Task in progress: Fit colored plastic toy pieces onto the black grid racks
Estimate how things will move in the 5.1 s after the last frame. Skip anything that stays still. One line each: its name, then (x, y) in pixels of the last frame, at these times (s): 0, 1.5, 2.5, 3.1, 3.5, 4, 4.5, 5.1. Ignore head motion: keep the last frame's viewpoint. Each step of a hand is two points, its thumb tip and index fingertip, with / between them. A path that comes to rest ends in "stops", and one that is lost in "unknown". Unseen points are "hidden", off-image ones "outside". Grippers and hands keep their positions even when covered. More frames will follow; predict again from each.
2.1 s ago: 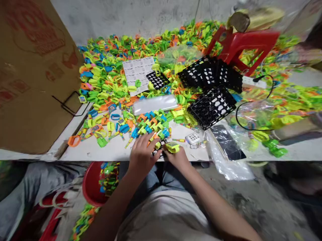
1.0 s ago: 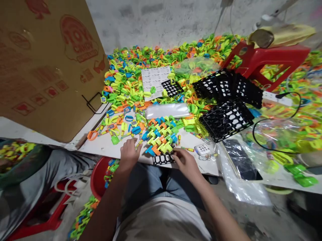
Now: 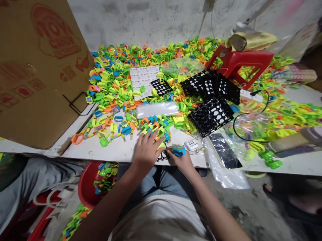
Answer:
blue toy watch: (178, 150) (164, 138) stops
blue toy watch: (127, 131) (117, 133) (144, 165) (135, 157) (139, 155) stops
orange toy watch: hidden (128, 128) (128, 128) (128, 128) (128, 128) (128, 128) (121, 127) (165, 159)
left hand: (163, 147)/(165, 137) (117, 144)/(117, 142) (140, 169)/(139, 159) (140, 162)/(137, 160) (145, 159)/(141, 157) (123, 141)/(118, 142) (121, 139)/(125, 146) (145, 164)/(142, 150)
right hand: (168, 150)/(167, 148) (161, 168)/(158, 170) (151, 167)/(146, 165) (147, 164)/(144, 163) (148, 160)/(146, 161) (150, 175)/(146, 176) (147, 177)/(143, 180) (154, 160)/(155, 158)

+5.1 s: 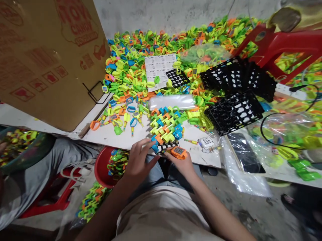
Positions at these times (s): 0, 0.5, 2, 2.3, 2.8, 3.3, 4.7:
orange toy watch: (179, 153) (174, 152) (164, 144) (163, 144) (161, 145) stops
yellow toy watch: (126, 118) (126, 118) (126, 118) (126, 118) (125, 117) (171, 166) (169, 144)
left hand: (157, 156)/(156, 142) (163, 155)/(164, 138) (165, 146)/(163, 135) (166, 148)/(164, 133) (127, 120)/(123, 119) (164, 164)/(164, 167) (170, 148)/(171, 132)
right hand: (166, 153)/(167, 151) (166, 153)/(163, 151) (163, 149)/(160, 151) (165, 151)/(163, 150) (162, 151)/(161, 147) (163, 174)/(160, 164) (169, 151)/(167, 151)

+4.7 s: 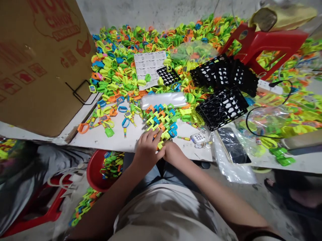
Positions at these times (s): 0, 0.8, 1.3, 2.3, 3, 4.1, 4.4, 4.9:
orange toy watch: (108, 124) (108, 124) (105, 121) (98, 114) (179, 159) (166, 142) (163, 141) (167, 139)
left hand: (164, 146)/(164, 131) (166, 148)/(163, 131) (111, 126)/(103, 121) (100, 125)/(94, 120) (158, 163)/(156, 158) (167, 143)/(167, 132) (166, 141)/(168, 131) (170, 141)/(167, 130)
right hand: (163, 150)/(161, 150) (163, 149)/(161, 148) (160, 148)/(161, 149) (159, 170)/(155, 172) (166, 158)/(161, 157) (166, 148)/(165, 148) stops

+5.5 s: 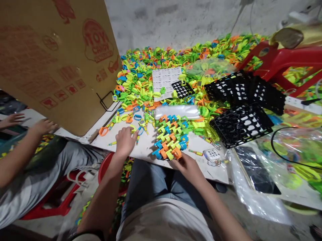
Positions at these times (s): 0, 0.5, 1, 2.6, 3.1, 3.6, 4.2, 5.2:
black grid rack filled with colorful toys: (171, 137) (169, 136) (170, 135) (171, 137) (170, 147) (168, 148) (171, 152) (171, 152)
yellow toy watch: (132, 131) (131, 119) (205, 163) hidden hidden hidden hidden hidden
clear plastic bag: hidden hidden hidden hidden hidden hidden (173, 113) (177, 94)
left hand: (139, 131)/(134, 130) (134, 136)/(130, 141) (175, 160)/(178, 149) (155, 134)/(156, 127) unknown
right hand: (173, 160)/(175, 159) (182, 168)/(178, 167) (186, 159)/(185, 156) (191, 118)/(187, 115) (187, 127)/(186, 121) (189, 123)/(183, 119) (179, 110)/(177, 108) (180, 76)/(180, 85)

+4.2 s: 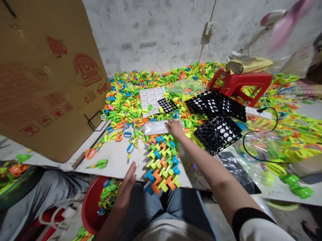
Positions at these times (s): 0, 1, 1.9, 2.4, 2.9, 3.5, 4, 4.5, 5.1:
black grid rack filled with colorful toys: (162, 164) (162, 164) (162, 164) (162, 164) (162, 164) (162, 164) (160, 172) (160, 172) (163, 172)
clear plastic bag: (161, 127) (160, 114) (154, 147) (145, 165) (160, 113) (160, 127) (158, 135) (157, 138) (160, 125)
left hand: (134, 174)/(134, 163) (149, 119)/(152, 117) (140, 159)/(131, 158) (143, 140)/(148, 132) unknown
right hand: (166, 125)/(165, 122) (160, 100)/(162, 106) (173, 131)/(170, 132) (156, 154)/(145, 128) (183, 103)/(180, 100) (175, 139)/(177, 142) (174, 153)/(173, 147) (174, 152)/(171, 150) (172, 123)/(168, 126)

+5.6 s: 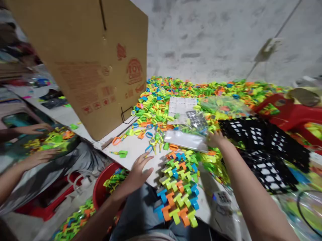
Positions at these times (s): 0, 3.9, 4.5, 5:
black grid rack filled with colorful toys: (178, 187) hidden (96, 162) (133, 173)
right hand: (203, 134)/(205, 132) (145, 176)/(141, 177) (154, 174)/(150, 175) (169, 178)/(167, 171)

